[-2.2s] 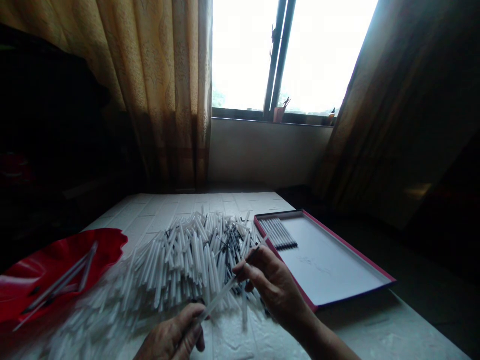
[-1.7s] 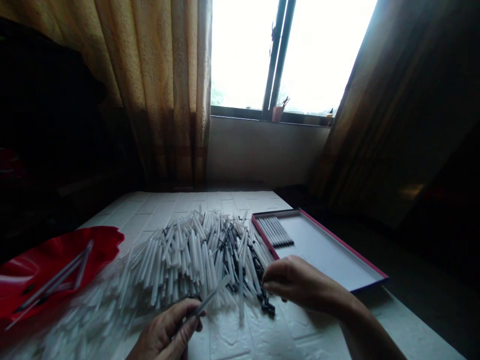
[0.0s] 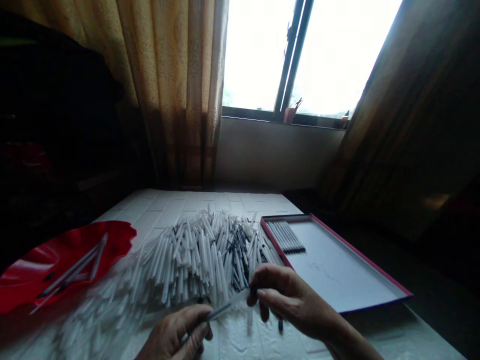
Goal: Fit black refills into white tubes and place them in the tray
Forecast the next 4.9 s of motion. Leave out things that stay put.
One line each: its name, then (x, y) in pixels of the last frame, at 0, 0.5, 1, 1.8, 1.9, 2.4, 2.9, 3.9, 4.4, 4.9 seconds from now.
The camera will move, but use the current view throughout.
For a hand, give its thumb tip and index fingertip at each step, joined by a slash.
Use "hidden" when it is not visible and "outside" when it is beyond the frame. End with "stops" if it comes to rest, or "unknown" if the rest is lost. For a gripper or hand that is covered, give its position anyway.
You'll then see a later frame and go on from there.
translucent white pen tube: (223, 309) (226, 307) (225, 307) (226, 312) (226, 313) (224, 305) (226, 309) (226, 306) (226, 307) (216, 322)
left hand: (206, 324)/(215, 329) (205, 324)/(212, 335) (205, 322)/(212, 336) (206, 325)/(215, 335) (206, 327)/(215, 338) (208, 323)/(210, 337) (207, 327)/(210, 340) (208, 326)/(210, 343) (208, 329)/(211, 344) (210, 337)/(221, 338)
right hand: (251, 296)/(252, 291) (251, 294)/(249, 290) (251, 292)/(249, 292) (249, 290)/(265, 313) (247, 288)/(266, 314) (250, 290)/(244, 294) (246, 279)/(259, 311) (248, 283)/(255, 301) (250, 285)/(255, 300) (227, 335)/(218, 326)

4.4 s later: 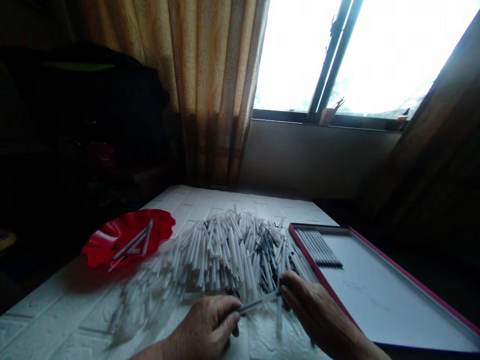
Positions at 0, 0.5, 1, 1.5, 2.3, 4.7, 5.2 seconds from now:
translucent white pen tube: (257, 302) (247, 314) (243, 314) (235, 326) (226, 339) (336, 243) (330, 247)
left hand: (239, 317)/(241, 332) (241, 326)/(251, 330) (149, 287)/(161, 277) (183, 327)/(194, 319) (201, 349)/(209, 341) unknown
right hand: (282, 286)/(287, 302) (257, 329)/(249, 317) (264, 318)/(248, 316) (254, 331)/(237, 324) (253, 345)/(240, 341) (335, 243)/(338, 244) (326, 241)/(328, 240)

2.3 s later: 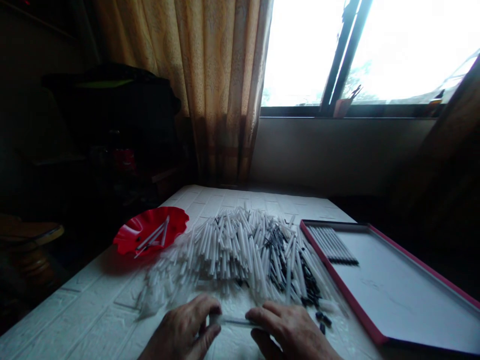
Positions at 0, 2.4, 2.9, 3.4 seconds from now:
translucent white pen tube: (235, 321) (352, 240) (345, 244) (347, 243)
right hand: (261, 330)/(249, 325) (351, 240)/(355, 241) (340, 238)/(343, 237) (338, 227)/(337, 229)

